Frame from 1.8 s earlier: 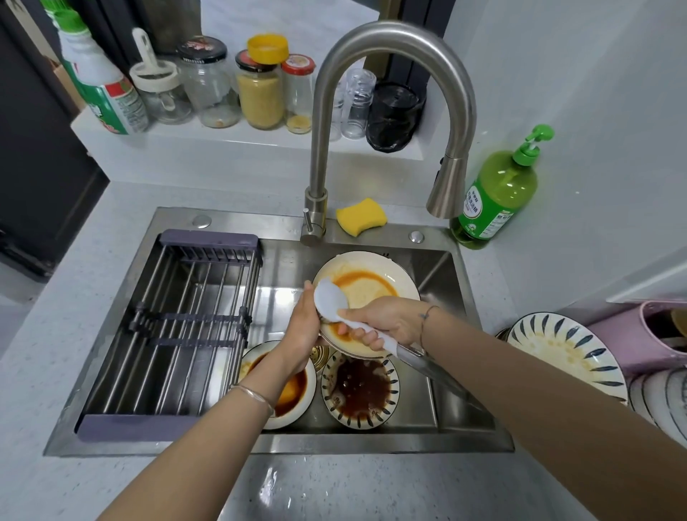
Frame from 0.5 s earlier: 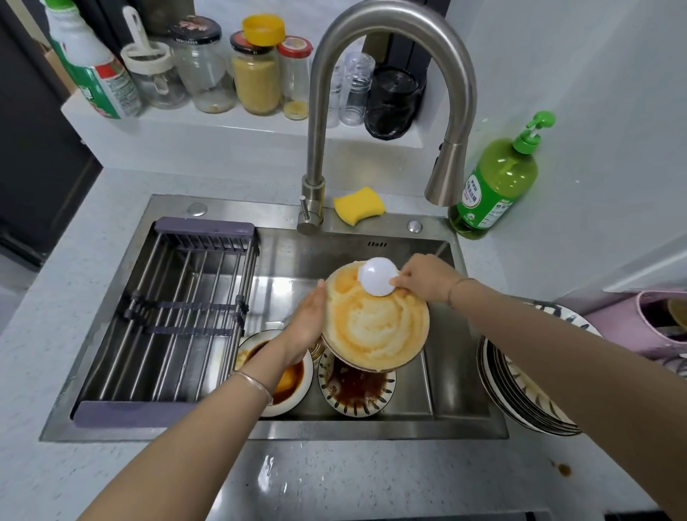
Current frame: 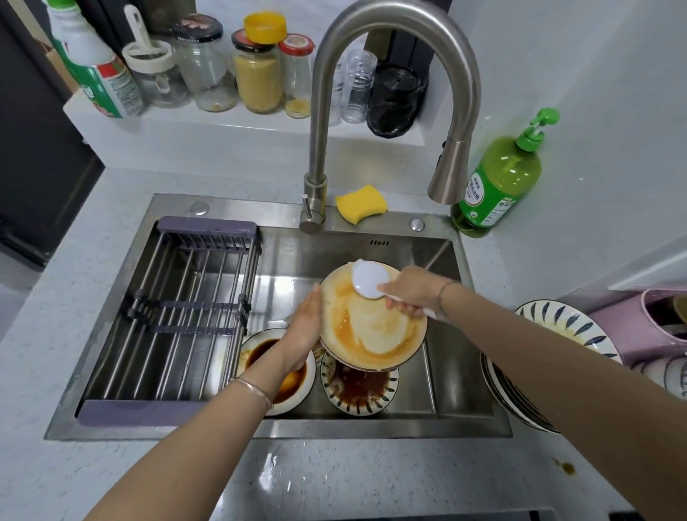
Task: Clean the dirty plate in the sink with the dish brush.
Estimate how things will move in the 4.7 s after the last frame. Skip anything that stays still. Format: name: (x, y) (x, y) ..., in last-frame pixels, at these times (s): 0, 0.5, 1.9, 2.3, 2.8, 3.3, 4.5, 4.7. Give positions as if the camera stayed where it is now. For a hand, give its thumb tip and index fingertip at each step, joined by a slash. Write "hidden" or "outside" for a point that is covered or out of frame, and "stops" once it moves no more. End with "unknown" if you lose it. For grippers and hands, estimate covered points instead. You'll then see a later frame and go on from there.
cream plate with dark rim: (372, 317) (360, 309) (352, 306) (365, 301) (358, 291) (349, 301) (347, 300) (343, 295)
white dish brush with gray handle: (425, 308) (429, 314) (430, 342) (419, 351) (427, 342) (416, 300) (397, 290) (420, 284)
left hand: (318, 279)/(346, 288) (303, 277)/(332, 284) (299, 270)/(322, 286) (383, 340)/(369, 283) (351, 314)/(361, 261) (350, 305)/(346, 260) (349, 305)/(350, 269) (343, 303)/(350, 259)
right hand: (380, 287)/(388, 303) (386, 292)/(394, 308) (389, 286)/(398, 301) (388, 290)/(397, 308) (397, 286)/(396, 297) (398, 268)/(391, 289) (364, 273)/(366, 292) (391, 264)/(390, 287)

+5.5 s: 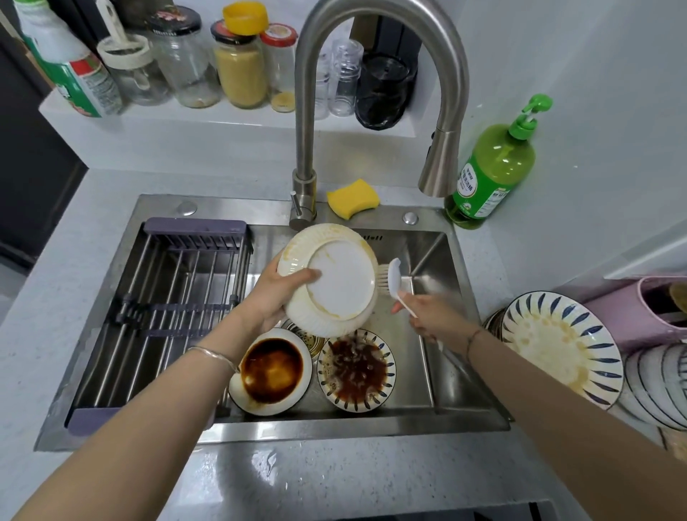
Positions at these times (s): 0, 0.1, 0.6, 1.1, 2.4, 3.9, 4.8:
cream plate with dark rim: (330, 279) (331, 278) (326, 261) (348, 256) (355, 278) (353, 304) (358, 310)
white dish brush with gray handle: (423, 325) (433, 321) (410, 323) (392, 335) (452, 330) (429, 341) (414, 342)
left hand: (319, 275)/(313, 252) (318, 274)/(315, 255) (314, 261)/(312, 260) (340, 257)/(343, 260) (341, 273)/(346, 271) (331, 277)/(342, 285) (335, 282)/(346, 292)
right hand: (399, 290)/(392, 313) (402, 275)/(393, 297) (390, 294)/(383, 314) (367, 313)/(366, 333) (425, 304)/(419, 327) (381, 322)/(387, 344) (371, 319)/(380, 343)

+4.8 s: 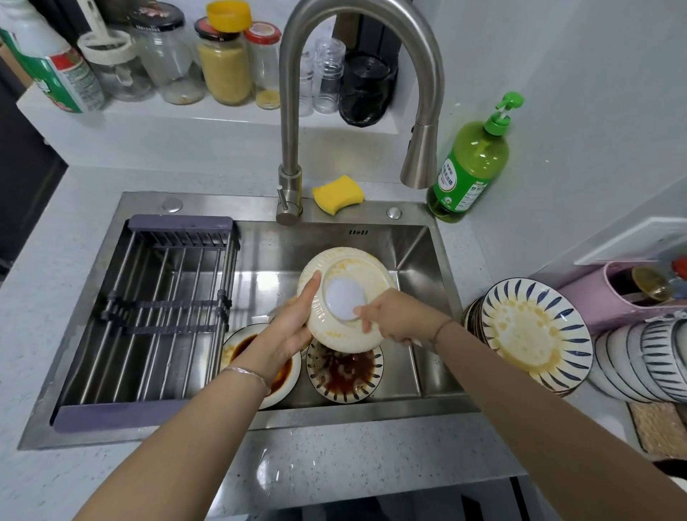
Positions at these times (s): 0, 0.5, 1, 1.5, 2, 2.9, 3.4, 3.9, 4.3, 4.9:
cream plate with dark rim: (346, 300) (349, 306) (365, 296) (419, 263) (482, 269) (547, 324) (545, 331) (540, 322) stops
white dish brush with gray handle: (399, 328) (406, 327) (439, 355) (501, 328) (611, 353) (622, 401) (606, 398) (611, 378) (489, 295) (482, 212)
left hand: (322, 274)/(333, 284) (325, 277)/(341, 287) (311, 265)/(352, 280) (356, 235)/(395, 269) (431, 269)/(459, 275) (525, 270)/(516, 272) (522, 284)/(500, 273) (463, 294)/(446, 285) (461, 229)/(466, 254) (492, 162)/(495, 170)
right hand: (357, 307)/(367, 330) (366, 300)/(371, 321) (413, 274)/(422, 311) (465, 260)/(482, 284) (581, 270)/(544, 273) (608, 338)/(592, 349) (580, 339)/(580, 341) (568, 329)/(568, 322) (464, 240)/(454, 260) (535, 95)/(526, 107)

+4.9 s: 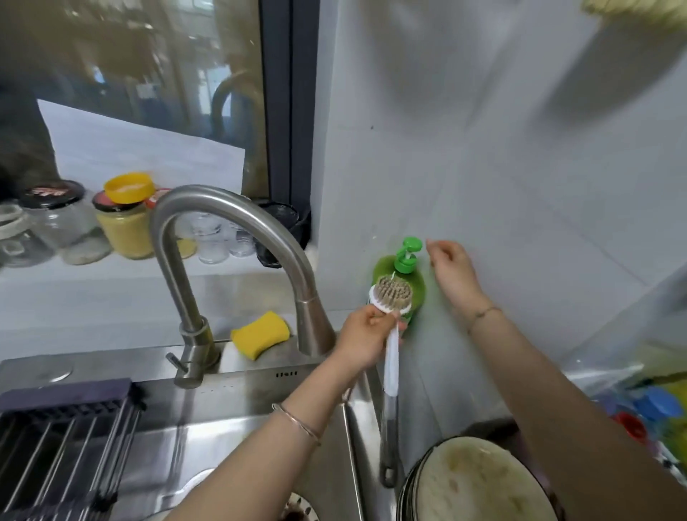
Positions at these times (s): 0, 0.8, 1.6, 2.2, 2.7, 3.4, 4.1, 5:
white dish brush with gray handle: (392, 371) (401, 335) (393, 336) (383, 403) outside outside outside outside
small plate with blue-striped rim: (298, 510) (298, 510) (298, 510) (298, 510) (298, 510) (298, 510) outside (251, 479)
left hand: (395, 313)/(398, 323) (397, 274)/(404, 275) (391, 274)/(394, 279) (382, 336)/(386, 340) (302, 459)/(308, 463) (243, 514)/outside outside (229, 449)/(224, 445)
right hand: (428, 243)/(425, 251) (400, 235)/(398, 243) (400, 238)/(398, 246) (412, 265)/(421, 263) (312, 441)/(306, 455) (311, 520)/outside outside outside

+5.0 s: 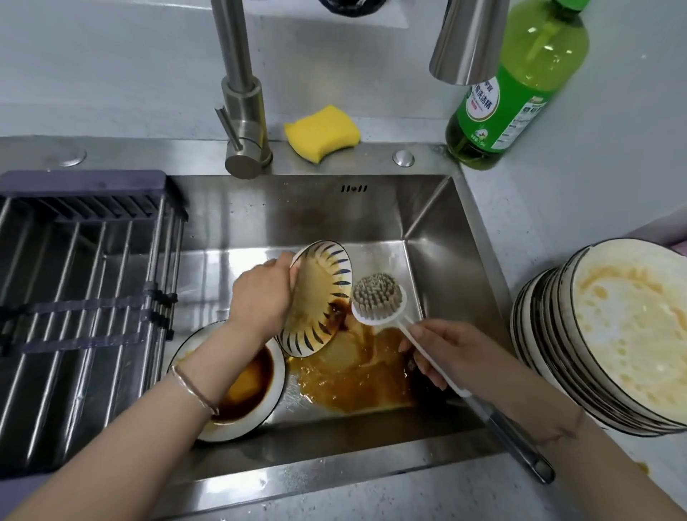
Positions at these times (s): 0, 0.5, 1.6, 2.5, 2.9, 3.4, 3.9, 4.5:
white dish brush with gray handle: (451, 378) (444, 329) (460, 286) (386, 301) (373, 305) (372, 294) (417, 311) (415, 323)
small plate with blue-striped rim: (315, 299) (322, 284) (316, 275) (347, 276) (349, 256) (345, 251) (324, 252) (333, 260)
left hand: (297, 258)/(287, 258) (262, 256)/(285, 257) (230, 252)/(269, 251) (261, 245)/(299, 249) (255, 236)/(305, 249) (241, 228)/(298, 245) (225, 220)/(276, 232) (232, 223)/(281, 234)
right hand: (407, 324)/(399, 353) (403, 308)/(400, 326) (371, 281)/(397, 304) (337, 242)/(338, 271) (303, 241)/(304, 278) (300, 234)/(303, 275) (321, 299)/(347, 337) (321, 309)/(347, 347)

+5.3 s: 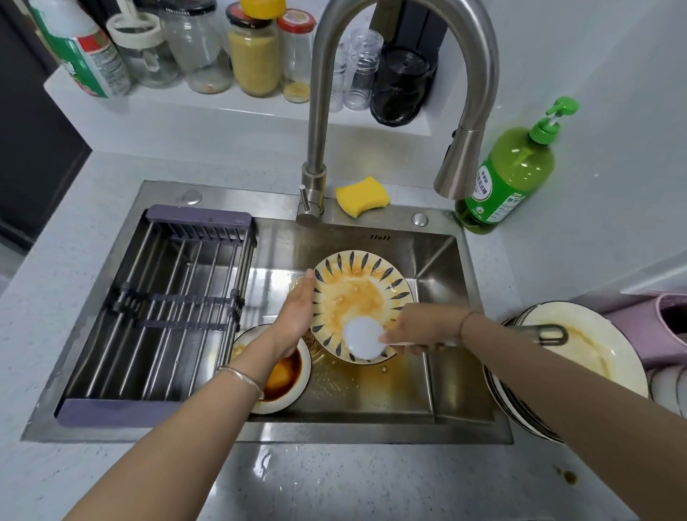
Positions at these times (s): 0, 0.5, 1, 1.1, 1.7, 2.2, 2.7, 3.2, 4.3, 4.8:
white dish brush with gray handle: (442, 339) (411, 334) (400, 332) (396, 327) (375, 330) (466, 316) (459, 336) (414, 355) (432, 351) (413, 313)
small plate with blue-striped rim: (360, 306) (366, 311) (371, 310) (372, 307) (371, 299) (352, 315) (350, 309) (354, 291) (376, 286) (346, 307)
left hand: (312, 264)/(335, 274) (314, 273)/(340, 284) (313, 277)/(338, 288) (316, 279)/(344, 287) (307, 279)/(340, 291) (302, 271)/(330, 285) (302, 270)/(326, 281) (297, 272)/(322, 278) (364, 315)/(383, 268) (351, 308)/(351, 269)
right hand: (381, 335)/(403, 355) (360, 316)/(376, 340) (353, 296)/(362, 320) (368, 275)/(369, 297) (337, 282)/(342, 305) (402, 306)/(422, 321) (400, 316)/(421, 330) (373, 307)/(376, 335) (405, 272)/(391, 296) (372, 284)/(368, 307)

